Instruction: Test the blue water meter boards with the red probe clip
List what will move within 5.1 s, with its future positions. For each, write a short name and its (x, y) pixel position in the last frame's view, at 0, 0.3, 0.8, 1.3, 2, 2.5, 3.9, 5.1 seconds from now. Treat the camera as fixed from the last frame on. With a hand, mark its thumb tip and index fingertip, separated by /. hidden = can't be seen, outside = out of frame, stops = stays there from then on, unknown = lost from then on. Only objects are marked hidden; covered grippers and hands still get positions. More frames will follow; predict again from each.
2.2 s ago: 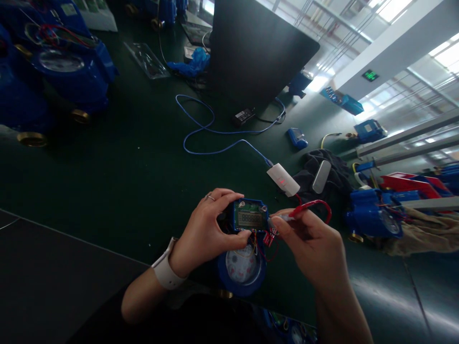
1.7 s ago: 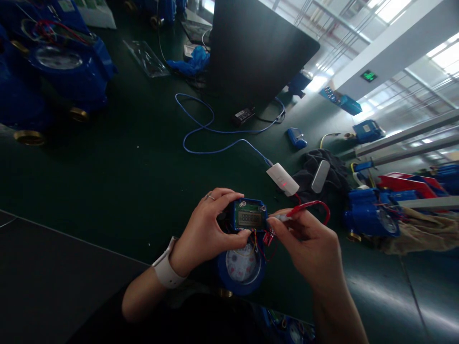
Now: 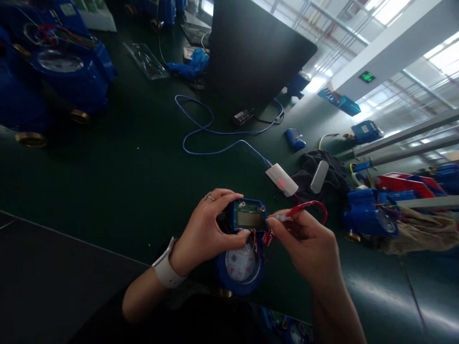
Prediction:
right hand: (268, 220)/(271, 220) (268, 220)/(271, 220) (278, 217)/(279, 219) (272, 218)/(272, 218) (268, 219)/(269, 218) (269, 219)/(269, 217) (266, 218)/(268, 219) (264, 218)/(268, 221)

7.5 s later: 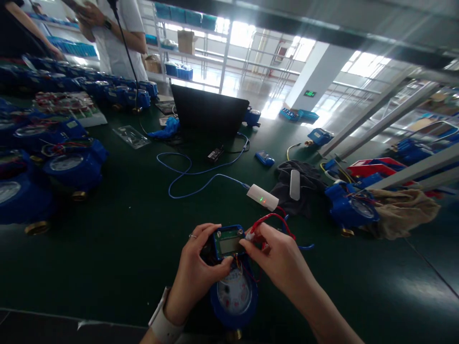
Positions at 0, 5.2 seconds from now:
red probe clip with cable: (251, 235) (369, 254)

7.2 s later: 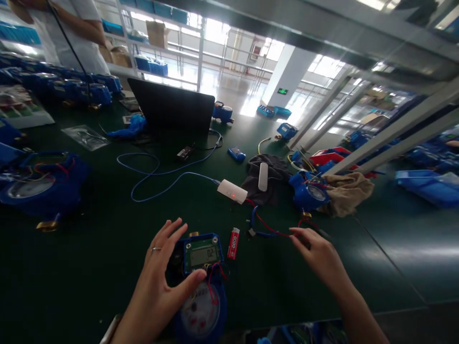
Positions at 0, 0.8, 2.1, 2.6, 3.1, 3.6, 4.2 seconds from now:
red probe clip with cable: (321, 232) (313, 236) (238, 243) (235, 247) (233, 245) stops
left hand: (196, 261)/(187, 226) (199, 266)/(187, 231) (217, 272)/(200, 237) stops
right hand: (291, 235)/(287, 232) (305, 228)/(302, 235) (234, 251)/(233, 245) (228, 255)/(231, 252) (229, 255)/(230, 251) (226, 256)/(227, 250) (226, 257)/(226, 250)

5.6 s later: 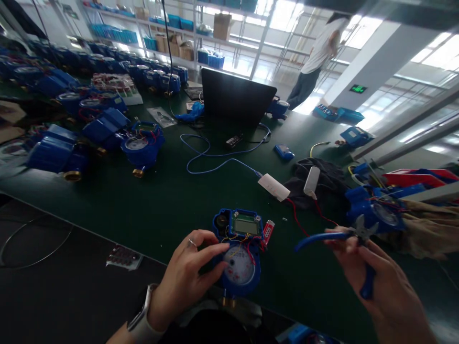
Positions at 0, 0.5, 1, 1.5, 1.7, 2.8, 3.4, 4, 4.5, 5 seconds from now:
blue-handled cutting pliers: (355, 239) (299, 235) (265, 219) (294, 219) (293, 216) (253, 280) (258, 282) (256, 289) (298, 253) (300, 262)
left hand: (220, 259)/(228, 248) (216, 224)/(227, 221) (215, 229)/(226, 228) (232, 224)/(238, 220) (230, 223)/(232, 228) (228, 242)/(229, 242) (230, 242)/(230, 243) (228, 232)/(226, 237) (212, 232)/(213, 233) (236, 211)/(221, 189)
right hand: (349, 240)/(350, 251) (278, 242)/(284, 238) (258, 241)/(253, 225) (268, 232)/(283, 230) (267, 229)/(284, 228) (257, 289)/(247, 290) (251, 273)/(253, 289) (255, 294)/(260, 311) (297, 252)/(297, 255) (312, 192)/(314, 190)

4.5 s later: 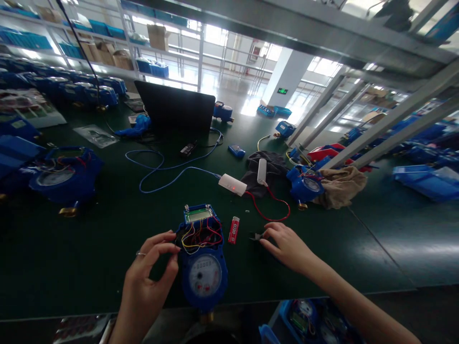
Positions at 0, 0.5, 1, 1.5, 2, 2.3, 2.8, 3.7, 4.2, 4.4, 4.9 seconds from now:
red probe clip with cable: (265, 184) (267, 184) (265, 181) (234, 211) (229, 216) (229, 217) (229, 217) stops
left hand: (174, 254)/(177, 254) (194, 222)/(180, 203) (203, 227)/(188, 208) (205, 234)/(195, 212) (209, 238)/(202, 213) stops
right hand: (261, 239)/(263, 241) (263, 182)/(265, 180) (265, 175)/(263, 175) (238, 211)/(235, 205) (230, 216)/(228, 212) (230, 220)/(226, 217) (228, 221)/(225, 218) (228, 224)/(226, 219) (226, 223)/(225, 219) stops

